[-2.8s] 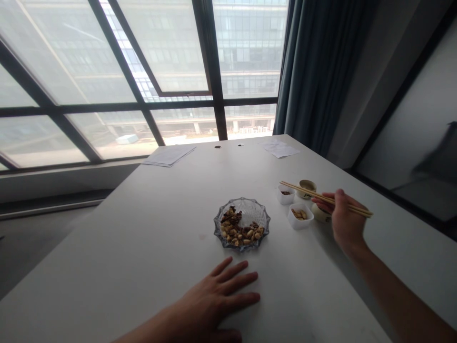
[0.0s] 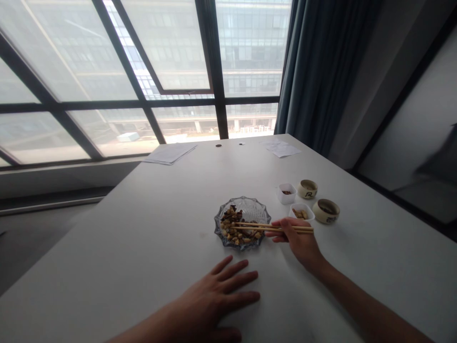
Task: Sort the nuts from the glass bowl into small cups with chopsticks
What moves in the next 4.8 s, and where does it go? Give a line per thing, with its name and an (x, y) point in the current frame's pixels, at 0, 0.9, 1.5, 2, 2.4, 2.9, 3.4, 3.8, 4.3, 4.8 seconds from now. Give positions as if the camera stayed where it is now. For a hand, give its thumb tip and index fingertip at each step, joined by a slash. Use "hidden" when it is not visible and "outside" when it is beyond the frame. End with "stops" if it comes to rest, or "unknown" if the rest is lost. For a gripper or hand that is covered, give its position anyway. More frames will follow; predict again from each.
pair of wooden chopsticks: (274, 228) (362, 191) (340, 195) (285, 222) (277, 223) (275, 225) (310, 205) (333, 198) (309, 205) (279, 223)
small dark nut: hidden hidden hidden hidden hidden hidden (268, 184) (290, 182) hidden hidden
right hand: (279, 219)/(272, 226) (375, 182)/(360, 188) (355, 184)/(339, 192) (290, 213)/(281, 221) (279, 217)/(271, 223) (279, 218)/(269, 223) (323, 196)/(307, 201) (350, 188)/(329, 194) (315, 199)/(306, 203) (282, 218)/(275, 221)

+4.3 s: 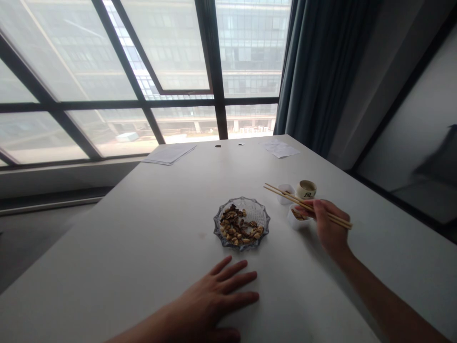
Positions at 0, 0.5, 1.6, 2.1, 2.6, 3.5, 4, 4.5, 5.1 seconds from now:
pair of wooden chopsticks: (308, 206) (278, 223) (281, 224) (277, 223) (337, 199) (297, 215) (290, 224) (293, 222) (335, 197)
small dark nut: hidden hidden hidden hidden hidden hidden hidden (250, 220) (289, 180)
right hand: (314, 199)/(305, 203) (281, 219)/(274, 222) (282, 216)/(276, 222) (282, 216)/(273, 222) (346, 184)/(336, 195) (306, 201)/(296, 211) (292, 211)/(286, 221) (296, 209)/(289, 219) (350, 184)/(334, 194)

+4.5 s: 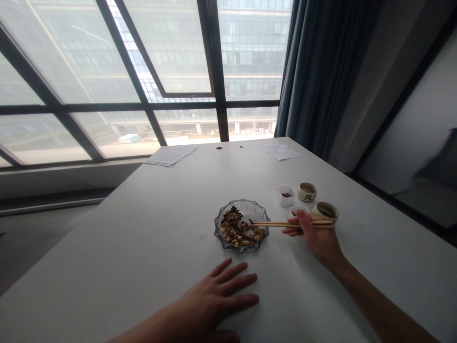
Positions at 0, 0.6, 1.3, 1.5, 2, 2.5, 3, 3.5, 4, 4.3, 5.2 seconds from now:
pair of wooden chopsticks: (293, 225) (335, 200) (308, 211) (290, 223) (287, 228) (306, 213) (331, 201) (313, 209) (284, 227) (281, 230) (330, 201)
small dark nut: (251, 222) (289, 183) hidden hidden hidden hidden hidden hidden hidden hidden hidden
small dark nut: hidden hidden hidden hidden hidden (259, 200) (285, 185) hidden hidden hidden hidden
right hand: (296, 211)/(289, 221) (350, 187)/(334, 197) (317, 199)/(306, 207) (297, 211)/(290, 220) (290, 216)/(282, 227) (316, 201)/(304, 210) (344, 190)/(328, 198) (324, 199)/(310, 206) (290, 215)/(282, 225) (284, 220)/(277, 228) (342, 191)/(327, 200)

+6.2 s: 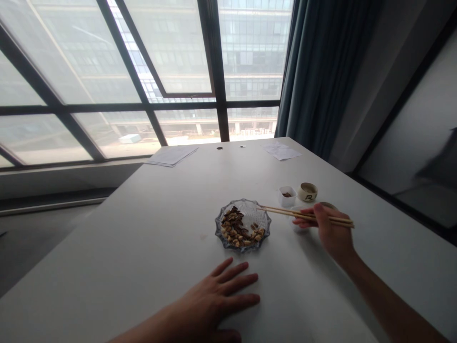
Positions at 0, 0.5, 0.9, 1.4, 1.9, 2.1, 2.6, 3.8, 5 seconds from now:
pair of wooden chopsticks: (306, 215) (291, 230) (296, 225) (337, 201) (313, 211) (291, 224) (280, 230) (338, 200) (289, 232)
right hand: (314, 203)/(303, 212) (290, 217)/(284, 229) (300, 210)/(291, 222) (349, 189)/(333, 198) (320, 201)/(308, 208) (296, 215)/(287, 221) (282, 224)/(274, 230) (349, 189)/(334, 198) (285, 223)/(280, 238)

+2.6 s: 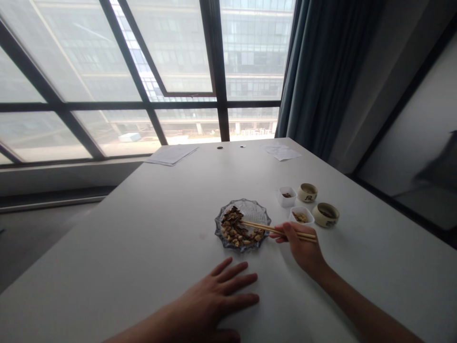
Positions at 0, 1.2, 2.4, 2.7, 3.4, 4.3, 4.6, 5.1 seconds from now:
pair of wooden chopsticks: (279, 231) (337, 201) (289, 233) (288, 232) (333, 202) (281, 231) (275, 234) (295, 218)
right hand: (282, 224)/(274, 230) (348, 190)/(333, 198) (284, 223)/(280, 238) (286, 222)/(280, 234) (341, 192)/(327, 200) (286, 224)/(276, 231) (278, 228)/(269, 236) (306, 207)/(295, 215)

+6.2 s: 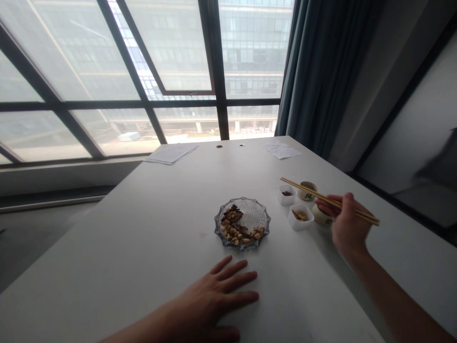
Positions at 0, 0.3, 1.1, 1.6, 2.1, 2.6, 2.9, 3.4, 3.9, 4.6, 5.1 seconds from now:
pair of wooden chopsticks: (329, 201) (297, 218) (282, 231) (286, 232) (330, 208) (323, 207) (299, 218) (288, 231) (289, 234) (343, 200) (332, 201)
small dark nut: hidden hidden hidden hidden hidden hidden hidden hidden (245, 229) (292, 182) hidden
right hand: (345, 191)/(327, 199) (306, 207)/(295, 216) (283, 222)/(277, 232) (291, 220)/(281, 233) (343, 198)/(322, 206) (335, 197)/(318, 204) (303, 212)/(293, 215) (292, 218)/(284, 230) (292, 219)/(283, 234) (359, 186)/(337, 198) (345, 189)/(328, 199)

